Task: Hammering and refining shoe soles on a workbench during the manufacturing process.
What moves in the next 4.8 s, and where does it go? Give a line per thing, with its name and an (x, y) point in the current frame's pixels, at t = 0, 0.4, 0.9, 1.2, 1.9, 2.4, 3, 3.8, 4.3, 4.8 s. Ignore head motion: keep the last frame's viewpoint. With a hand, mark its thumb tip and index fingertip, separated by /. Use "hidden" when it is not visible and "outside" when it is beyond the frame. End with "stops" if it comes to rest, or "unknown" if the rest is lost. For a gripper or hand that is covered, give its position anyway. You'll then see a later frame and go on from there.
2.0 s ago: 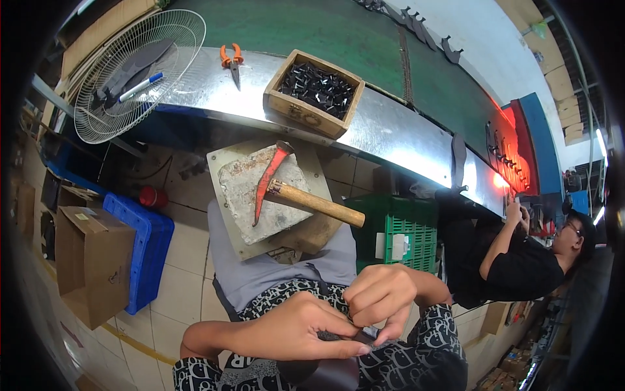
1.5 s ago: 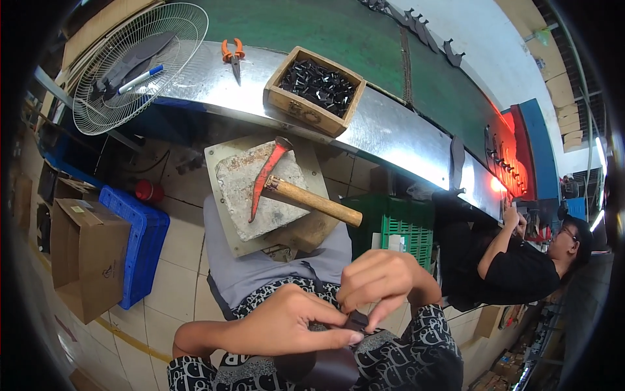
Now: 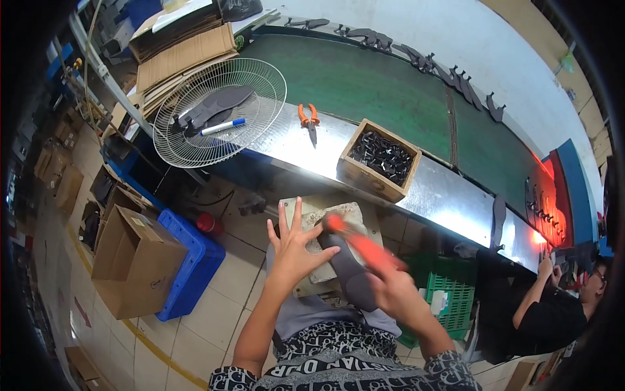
red-headed hammer with wooden handle: (369, 256) (370, 248) (399, 236) (390, 229) (352, 258) stops
dark heeled shoe sole: (352, 274) (356, 273) (348, 268) (347, 295) (372, 344) (413, 327) (431, 315) (464, 294) (305, 268) hidden
tan square pad: (371, 278) (371, 278) (371, 278) (371, 278) hidden hidden hidden (444, 191) (438, 198) (438, 198)
left hand: (336, 253)/(327, 227) (336, 256)/(328, 226) (330, 251)/(327, 224) (341, 277)/(345, 262) (382, 317)/(389, 318) (421, 275)/(421, 273) (376, 273)/(377, 260) (451, 176)/(443, 164) (296, 213)/(292, 181) (237, 265)/(234, 244)
right hand: (376, 281)/(375, 266) (377, 275)/(378, 263) (394, 261)/(393, 248) (391, 251)/(397, 223) (403, 299)/(383, 294) (435, 316)/(421, 301) (453, 302)/(453, 292) (490, 288)/(488, 279) (303, 249)/(316, 256) (304, 126)/(297, 122)

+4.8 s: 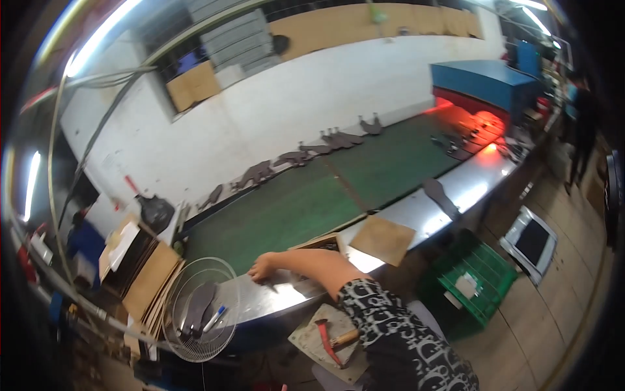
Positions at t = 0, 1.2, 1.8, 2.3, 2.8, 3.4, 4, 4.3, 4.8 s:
orange-handled pliers: hidden (389, 328) (386, 338) (388, 339) (392, 343) (398, 342) (418, 371) (419, 388) (418, 373)
dark heeled shoe sole: hidden (377, 384) (383, 385) (382, 386) (386, 390) outside outside outside outside
left hand: outside/(280, 386) (367, 362)/(375, 358) (369, 364)/(377, 359) (370, 363)/(383, 364) (379, 370)/(397, 377) (390, 375)/(396, 383) (381, 375)/(394, 382) outside (350, 380)/(360, 386)
right hand: (264, 280)/(257, 281) (411, 323)/(412, 322) (411, 331)/(400, 329) (410, 334)/(401, 327) (405, 355)/(392, 337) (405, 350)/(407, 336) (409, 363)/(408, 370) (416, 373)/(410, 385) (434, 369)/(421, 372)

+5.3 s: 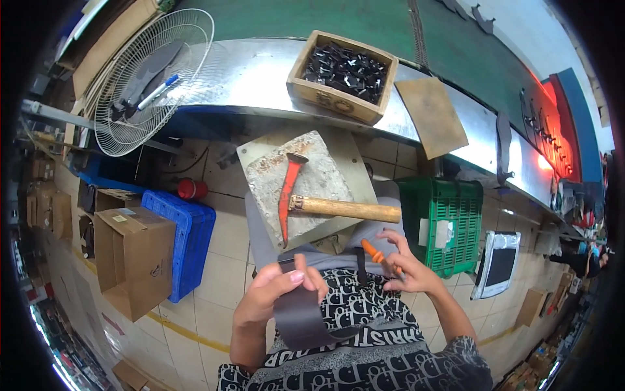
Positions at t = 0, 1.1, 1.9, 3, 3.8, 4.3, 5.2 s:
orange-handled pliers: (383, 261) (378, 265) (358, 266) (362, 291) (359, 296) (378, 259) (354, 62)
dark heeled shoe sole: (301, 318) (322, 326) (323, 325) (320, 345) (324, 348) (320, 354) (311, 321)
left hand: (296, 271)/(304, 286) (323, 295)/(331, 306) (319, 290)/(333, 302) (326, 311)/(338, 329) (324, 312)/(336, 326) (323, 324)/(332, 336) (303, 286)/(312, 296)
right hand: (383, 284)/(385, 270) (392, 287)/(387, 268) (382, 278)/(355, 249) (376, 314)/(372, 284) (374, 316)/(377, 289) (382, 298)/(364, 252) (347, 87)/(346, 73)

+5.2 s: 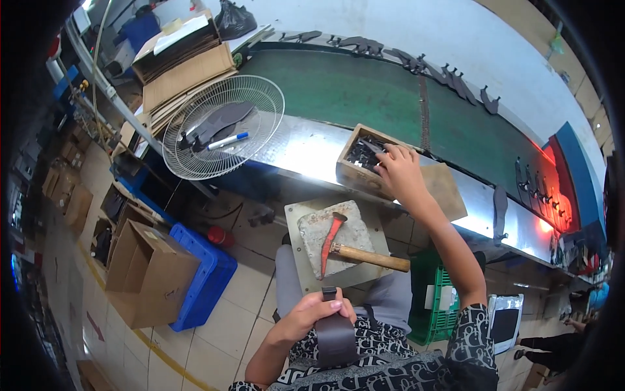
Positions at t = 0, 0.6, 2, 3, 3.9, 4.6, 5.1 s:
red-headed hammer with wooden handle: (352, 253) (382, 235) (446, 289) (453, 282) (444, 288) (438, 340) (470, 326)
dark heeled shoe sole: (335, 335) (335, 315) (220, 123) stops
dark heeled shoe sole: (500, 211) (500, 211) (500, 211) (500, 211) (500, 211) (496, 205) (422, 261)
tan square pad: (442, 192) (442, 192) (442, 192) (336, 231) (327, 242) (359, 248) (359, 248)
left hand: (335, 302)/(339, 315) (334, 281)/(337, 283) (242, 107)/(234, 97) (303, 251)/(299, 235) (273, 242)/(289, 246) (483, 235)/(483, 213) (371, 199)/(374, 185)
right hand: (375, 171)/(375, 161) (385, 258)/(387, 250) (435, 309)/(426, 308) (448, 286)/(437, 292) (434, 288)/(428, 295) (432, 330)/(425, 336) (465, 317)/(459, 326)

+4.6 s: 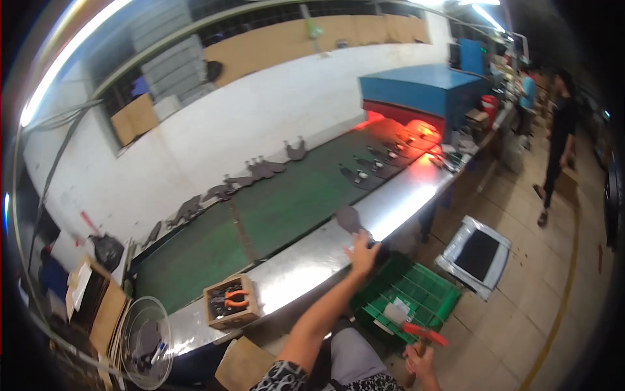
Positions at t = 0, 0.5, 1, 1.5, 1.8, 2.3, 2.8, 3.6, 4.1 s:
red-headed hammer with wooden handle: (422, 347) (434, 313) (386, 309) (355, 304) (330, 302) (271, 327) (254, 342) (239, 336) (234, 356)
dark heeled shoe sole: (353, 224) (249, 356) (219, 388) (219, 388) (219, 388) (219, 388) (219, 388) (259, 385) (260, 388)
small black heel tip: hidden hidden hidden hidden hidden (229, 345) (240, 358) (239, 355) (241, 363)
left hand: (378, 245)/(363, 231) (243, 326)/(237, 316) (228, 312)/(224, 307) (233, 304)/(231, 301) (233, 304)/(232, 300) (232, 348)/(220, 344) (241, 366)/(228, 364) (247, 355)/(239, 350) (251, 361)/(241, 357)
right hand: (406, 347)/(407, 355) (424, 312)/(429, 321) (378, 312)/(384, 319) (342, 305)/(350, 314) (316, 307)/(325, 317) (262, 341)/(257, 336) (247, 361)/(241, 350) (244, 352)/(233, 340) (247, 359)/(236, 355)

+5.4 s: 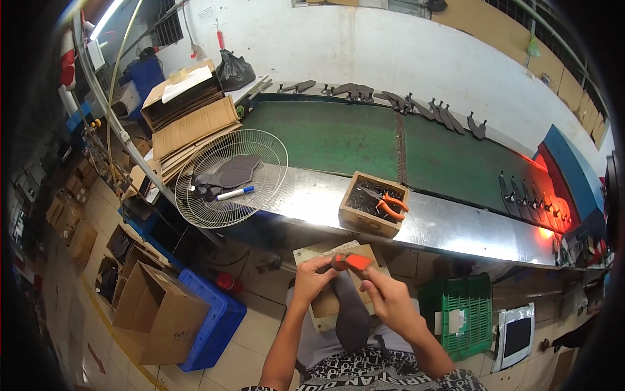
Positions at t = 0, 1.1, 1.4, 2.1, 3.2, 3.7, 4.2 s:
red-headed hammer with wooden handle: (359, 271) (366, 273) (378, 262) (359, 275) (377, 278) (426, 247) (371, 278)
dark heeled shoe sole: (350, 311) (352, 308) (354, 322) (372, 352) (367, 300) stops
small black heel tip: hidden hidden (338, 292) (383, 325) hidden hidden hidden
left hand: (339, 269)/(338, 258) (344, 282)/(334, 252) (344, 302)/(345, 293) (381, 342)/(391, 343) (343, 275)/(335, 256) (346, 281)/(335, 257) (347, 285)/(338, 260)
right hand: (366, 285)/(365, 267) (368, 289)/(367, 267) (379, 277)/(381, 252) (389, 327)/(375, 321) (386, 302)/(386, 292) (419, 282)/(418, 282) (394, 298)/(393, 292)

